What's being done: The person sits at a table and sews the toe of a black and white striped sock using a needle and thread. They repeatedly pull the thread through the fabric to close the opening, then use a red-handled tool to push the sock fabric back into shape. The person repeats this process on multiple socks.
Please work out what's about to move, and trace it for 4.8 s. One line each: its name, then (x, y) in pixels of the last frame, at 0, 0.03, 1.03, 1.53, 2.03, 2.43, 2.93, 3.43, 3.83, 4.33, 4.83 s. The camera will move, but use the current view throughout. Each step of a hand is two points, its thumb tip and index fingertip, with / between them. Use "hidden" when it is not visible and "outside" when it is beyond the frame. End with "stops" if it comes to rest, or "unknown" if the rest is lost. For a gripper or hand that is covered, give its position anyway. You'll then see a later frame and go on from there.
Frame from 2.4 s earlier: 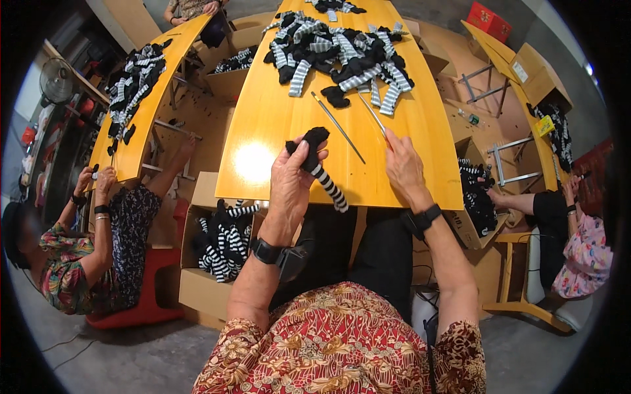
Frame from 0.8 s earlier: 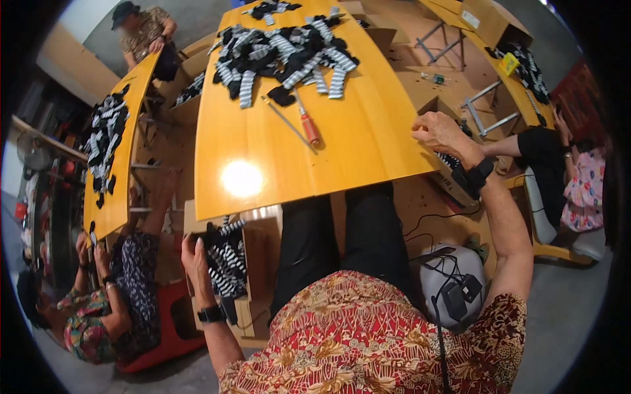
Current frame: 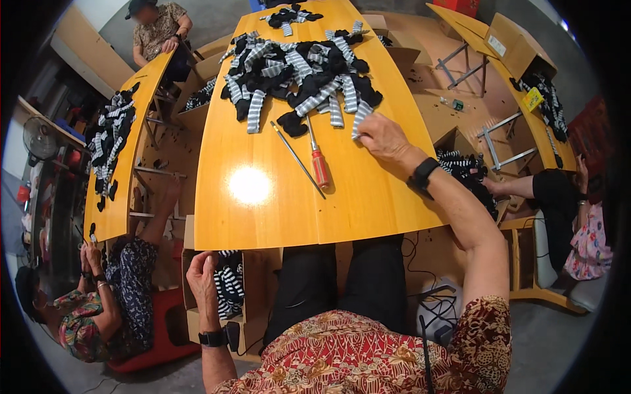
black and white striped sock: (364, 110) (365, 113) (337, 220) (345, 211) (342, 209) (347, 204) (355, 204) (352, 208) (361, 206) (358, 213) (353, 207)
left hand: (209, 257)/(213, 254) (209, 257)/(212, 254) (334, 232)/(343, 217) (340, 241)/(348, 229) (343, 248)/(343, 217) (345, 238)/(343, 231) (340, 232)/(341, 230) (348, 237)/(346, 236) (346, 237)/(343, 234) (353, 237)/(350, 232) (355, 237)/(351, 234)
right hand: (361, 134)/(361, 127) (363, 133)/(363, 127) (351, 248)/(345, 236) (352, 255)/(350, 247) (346, 254)/(348, 250) (353, 237)/(356, 235) (350, 239)/(348, 242) (355, 244)/(360, 238) (362, 239)/(360, 237) (358, 242)/(364, 237) (368, 237)/(371, 236)

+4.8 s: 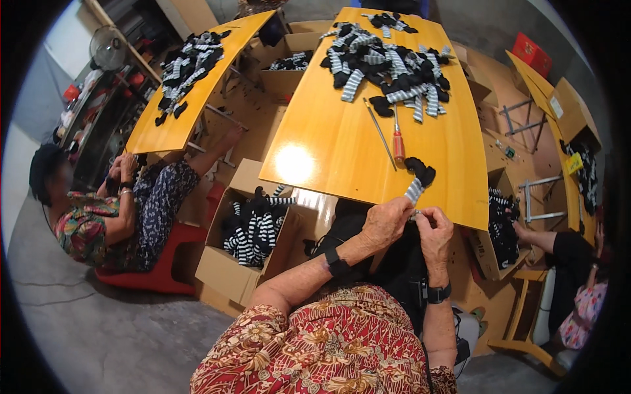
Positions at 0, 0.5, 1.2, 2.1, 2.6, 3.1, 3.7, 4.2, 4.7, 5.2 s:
black and white striped sock: (417, 185) (429, 195) (426, 191) (425, 193) (426, 189) (427, 197) (426, 204) (422, 209) (417, 198) (420, 210)
left hand: (410, 212)/(408, 208) (407, 210)/(409, 207) (413, 211)/(412, 209) (411, 202)/(412, 199) (419, 207)/(418, 204) (416, 202)/(414, 201) (421, 208)/(419, 208) (418, 210)/(422, 214) (415, 203)/(416, 206) (414, 204)/(414, 207)
right hand: (421, 216)/(423, 216) (419, 218)/(419, 217) (426, 216)/(430, 218) (423, 209)/(421, 211) (427, 208)/(425, 207) (426, 206)/(424, 208) (430, 205)/(427, 207) (427, 208)/(425, 211) (422, 210)/(422, 209) (429, 209)/(428, 207)

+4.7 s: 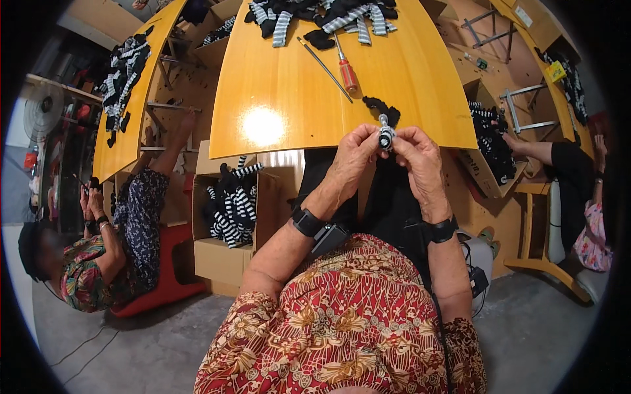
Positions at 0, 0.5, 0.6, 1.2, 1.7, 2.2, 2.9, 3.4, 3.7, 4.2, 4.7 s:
black and white striped sock: (385, 126) (392, 139) (394, 138) (388, 130) (381, 129) (379, 125) (380, 129) (388, 127) (379, 129) stops
left hand: (384, 133)/(386, 136) (384, 134)/(385, 138) (386, 135)/(387, 139) (377, 128)/(374, 130) (371, 123)/(369, 126) (366, 118)/(370, 124) (376, 130)/(375, 118) (381, 133)/(382, 131) (369, 133)/(367, 130) (371, 127)/(369, 126) (375, 134)/(373, 131)
right hand: (395, 139)/(394, 138) (403, 136)/(400, 135) (403, 134)/(401, 132) (390, 135)/(389, 136) (387, 128)/(388, 130) (386, 123)/(386, 131) (388, 131)/(385, 132) (393, 125)/(393, 128) (389, 130)/(391, 132) stops

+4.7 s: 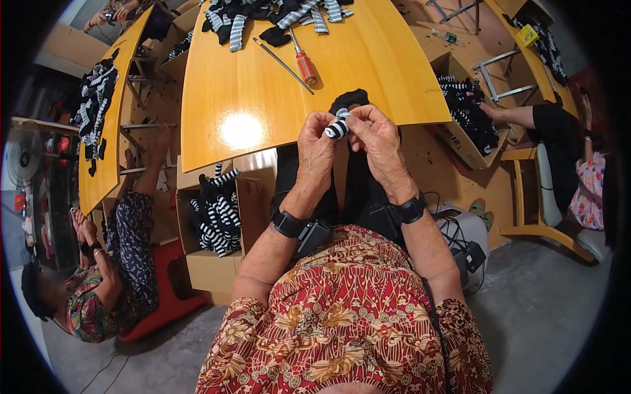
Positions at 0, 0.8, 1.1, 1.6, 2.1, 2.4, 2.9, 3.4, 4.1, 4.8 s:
black and white striped sock: (341, 117) (348, 120) (355, 125) (359, 122) (357, 115) (357, 117) (349, 119) (344, 117) (344, 125) (356, 130)
left hand: (341, 123)/(337, 121) (341, 117)/(341, 119) (347, 122)/(346, 123) (348, 119)/(351, 116) (346, 118)/(350, 112) (350, 121)/(353, 118) (344, 120)/(347, 121) (332, 115)/(334, 114) (339, 115)/(336, 118) (349, 124)/(345, 118)
right hand: (350, 118)/(350, 120) (358, 123)/(351, 118) (365, 129)/(357, 127) (363, 126)/(360, 122) (359, 119)/(362, 122) (361, 116)/(364, 120) (359, 118)/(364, 121) (353, 112)/(355, 120) (351, 124)/(356, 132) (370, 122)/(368, 114)

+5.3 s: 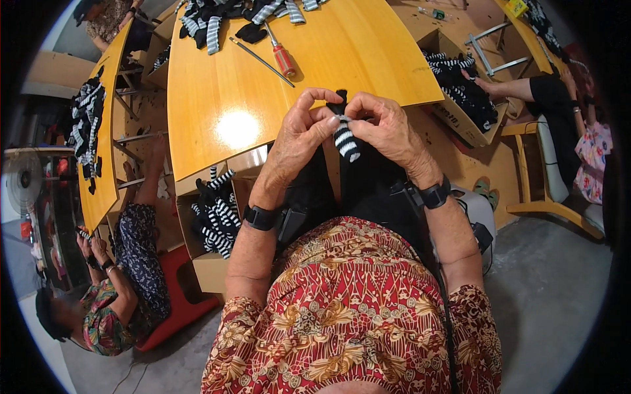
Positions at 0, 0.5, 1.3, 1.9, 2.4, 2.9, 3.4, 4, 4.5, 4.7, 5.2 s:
black and white striped sock: (343, 127) (341, 113) (330, 109) (330, 115) (333, 121) (329, 112) (331, 116) (333, 120) (344, 130) (335, 130) (297, 127)
left hand: (341, 118)/(337, 102) (333, 115)/(334, 109) (318, 106)/(317, 105) (322, 113)/(319, 110) (330, 116)/(326, 112) (323, 107)/(320, 108) (325, 111)/(321, 108) (321, 114)/(320, 115) (340, 133)/(326, 95) (348, 142)/(346, 112) (285, 109)/(292, 97)
right hand: (352, 126)/(351, 120) (351, 113)/(351, 110) (339, 104)/(341, 105) (337, 112)/(339, 107) (336, 117)/(341, 118) (336, 103)/(343, 106) (340, 113)/(345, 110) (342, 116)/(344, 114) (345, 112)/(341, 110) (337, 116)/(334, 114) (302, 134)/(307, 130)

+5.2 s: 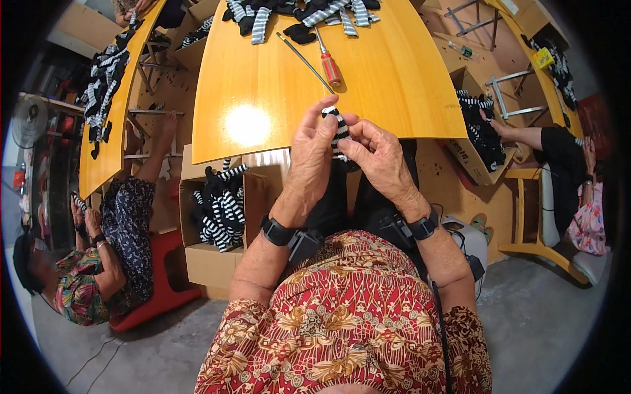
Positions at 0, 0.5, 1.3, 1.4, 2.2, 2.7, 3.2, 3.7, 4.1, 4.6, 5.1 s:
black and white striped sock: (338, 136) (296, 132) (296, 121) (292, 120) (301, 114) (305, 104) (304, 65) (297, 87) (289, 70) (290, 93) (295, 90)
red-handled screwdriver: (326, 57) (326, 57) (333, 65) (339, 79) (379, 188) (372, 186) (380, 164) (367, 176) (366, 169) (368, 180) (366, 174)
left hand: (333, 116)/(338, 106) (284, 113)/(292, 110) (281, 104)/(292, 99) (278, 102)/(286, 98) (286, 96)/(296, 91) (291, 86)/(305, 78) (297, 85)/(333, 75) (265, 60)/(294, 45) (307, 71)/(339, 61) (244, 64)/(280, 45) (247, 61)/(267, 53)
right hand: (341, 144)/(346, 141) (309, 92)/(310, 81) (339, 80)/(338, 63) (351, 98)/(346, 79) (401, 213)/(393, 181) (388, 212)/(385, 181) (395, 192)/(394, 161) (382, 204)/(381, 174) (381, 196)/(379, 162) (387, 211)/(383, 179) (380, 203)/(380, 175)

